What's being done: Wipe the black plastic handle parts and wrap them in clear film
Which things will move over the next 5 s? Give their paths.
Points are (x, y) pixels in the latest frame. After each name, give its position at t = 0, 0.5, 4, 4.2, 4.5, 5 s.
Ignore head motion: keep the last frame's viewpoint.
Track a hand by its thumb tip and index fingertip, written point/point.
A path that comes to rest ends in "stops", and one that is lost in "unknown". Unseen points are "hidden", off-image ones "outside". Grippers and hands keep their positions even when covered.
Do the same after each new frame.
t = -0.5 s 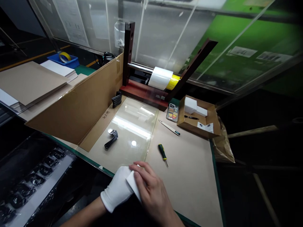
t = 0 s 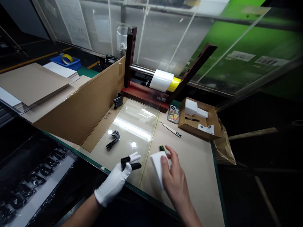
white wiping sponge: (159, 166) (137, 185) (201, 123) stops
black plastic handle: (131, 165) (132, 164) (140, 215) outside (178, 223) (130, 153)
black plastic handle: (114, 141) (114, 141) (135, 215) outside (170, 220) (126, 152)
black plastic handle: (112, 139) (112, 139) (130, 216) outside (166, 222) (124, 151)
left hand: (132, 160)/(140, 159) (132, 162)/(141, 154) outside/(151, 221) outside/(179, 223) outside/(186, 210) (134, 162)/(131, 162)
right hand: (160, 156)/(162, 147) (146, 166)/(152, 152) unknown

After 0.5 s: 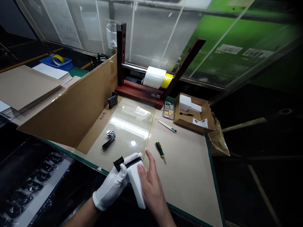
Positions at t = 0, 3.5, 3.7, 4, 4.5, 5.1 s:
white wiping sponge: (136, 183) (195, 118) stops
black plastic handle: (127, 163) (137, 213) (163, 224) (173, 218) (126, 152) (100, 127)
black plastic handle: (110, 140) (132, 214) (157, 223) (166, 216) (122, 152) (97, 127)
black plastic handle: (108, 139) (128, 214) (157, 226) (171, 225) (123, 152) (97, 124)
left hand: (127, 161)/(136, 152) outside/(148, 218) outside/(174, 218) outside/(181, 204) (129, 161)/(126, 161) (101, 130)/(98, 129)

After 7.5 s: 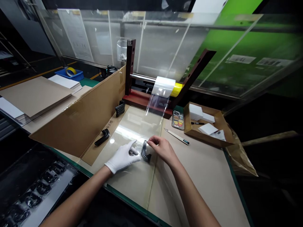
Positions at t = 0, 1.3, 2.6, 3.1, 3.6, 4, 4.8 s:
black plastic handle: (145, 152) hidden (140, 164) (138, 168) (138, 168) (138, 168) (140, 160)
black plastic handle: (103, 138) (104, 136) (143, 162) stops
utility knife: (177, 136) (177, 136) (177, 136) (174, 136) (172, 138) (178, 147) (178, 147)
sheet of clear film: (146, 146) hidden (144, 162) (141, 161) stops
right hand: (148, 143)/(148, 145) (103, 133)/(110, 131) (152, 166)/(153, 158) (175, 137)/(174, 136) (173, 135)/(171, 134) (151, 133)/(151, 132) (135, 200)/(139, 184)

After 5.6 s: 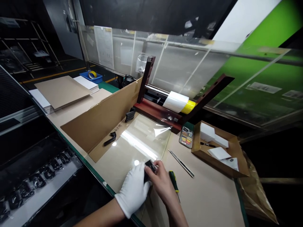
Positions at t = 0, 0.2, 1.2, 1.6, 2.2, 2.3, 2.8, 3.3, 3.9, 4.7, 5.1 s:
black plastic handle: (148, 170) (157, 186) hidden hidden hidden hidden hidden hidden hidden hidden hidden
black plastic handle: (151, 169) (161, 184) hidden hidden hidden hidden hidden hidden hidden hidden hidden
black plastic handle: (110, 139) (110, 139) (110, 139) (110, 139) (110, 139) (110, 139) (109, 140) (138, 174) (146, 157) stops
sheet of clear film: (150, 169) (158, 184) hidden hidden hidden hidden hidden hidden hidden hidden hidden
sheet of clear film: hidden hidden hidden (160, 126) (162, 122) (160, 121) (142, 158) (143, 166) (148, 160) hidden hidden
left hand: (148, 182)/(150, 166) (161, 193)/(163, 186) unknown
right hand: (148, 165)/(152, 166) (162, 173)/(164, 171) unknown

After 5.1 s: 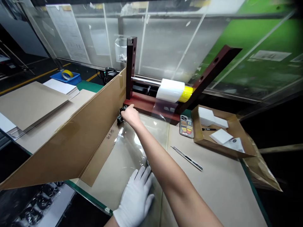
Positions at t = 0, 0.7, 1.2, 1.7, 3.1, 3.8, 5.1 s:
black plastic handle: (146, 164) (152, 167) (153, 164) (147, 193) (145, 190) (143, 192) (151, 182)
black plastic handle: (122, 115) (154, 151) (153, 152) (149, 183) (151, 181) (148, 181) (154, 175)
utility knife: (187, 159) (187, 159) (187, 159) (181, 154) (182, 143) stops
sheet of clear film: hidden (154, 162) (155, 161) (150, 192) (145, 176) (147, 199) (155, 186)
right hand: (124, 112)/(129, 111) (151, 148)/(155, 146) (155, 173)/(158, 165) (184, 163)/(182, 159) (156, 140)/(156, 138) (164, 199)/(158, 197) (152, 181)/(155, 177)

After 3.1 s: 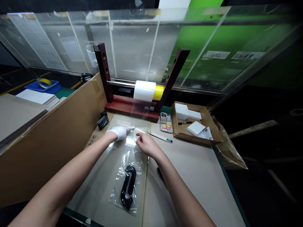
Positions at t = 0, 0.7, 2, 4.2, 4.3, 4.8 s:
black plastic handle: (125, 191) (123, 194) (133, 182) hidden hidden hidden
black plastic handle: (132, 180) (129, 181) (137, 174) hidden hidden hidden
roll of clear film: (145, 91) (145, 91) (145, 91) (140, 93) (139, 94) (142, 92)
sheet of clear film: (127, 177) (120, 199) (132, 185) hidden hidden hidden
sheet of clear film: hidden hidden hidden (128, 123) (122, 128) (125, 176)
left hand: (131, 134)/(133, 128) (120, 187)/(129, 190) (130, 208)/(130, 185) unknown
right hand: (135, 139)/(136, 137) (137, 196)/(131, 195) (130, 181)/(134, 176) (122, 144)/(127, 137) (121, 151)/(124, 146) (116, 139)/(114, 134)

